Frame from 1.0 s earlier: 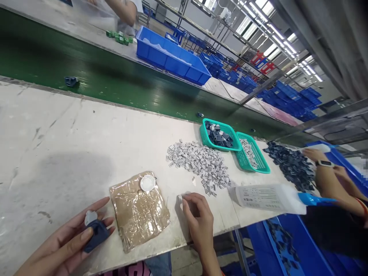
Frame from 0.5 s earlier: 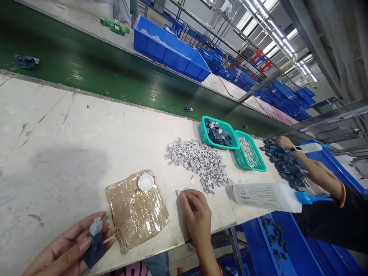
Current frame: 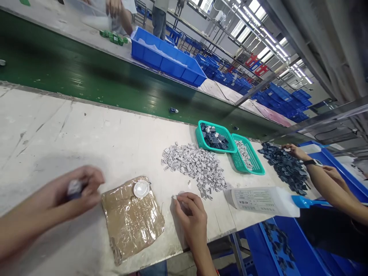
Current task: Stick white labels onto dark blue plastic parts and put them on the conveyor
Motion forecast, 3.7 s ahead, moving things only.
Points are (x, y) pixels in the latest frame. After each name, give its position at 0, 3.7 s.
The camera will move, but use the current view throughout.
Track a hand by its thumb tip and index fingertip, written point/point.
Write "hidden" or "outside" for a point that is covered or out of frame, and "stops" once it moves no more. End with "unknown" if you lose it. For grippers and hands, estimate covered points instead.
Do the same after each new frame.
dark blue plastic part with white tip: (174, 110) (118, 93)
left hand: (123, 171)/(110, 177) (126, 94)/(119, 91)
right hand: (178, 201)/(176, 200) (176, 167)/(172, 167)

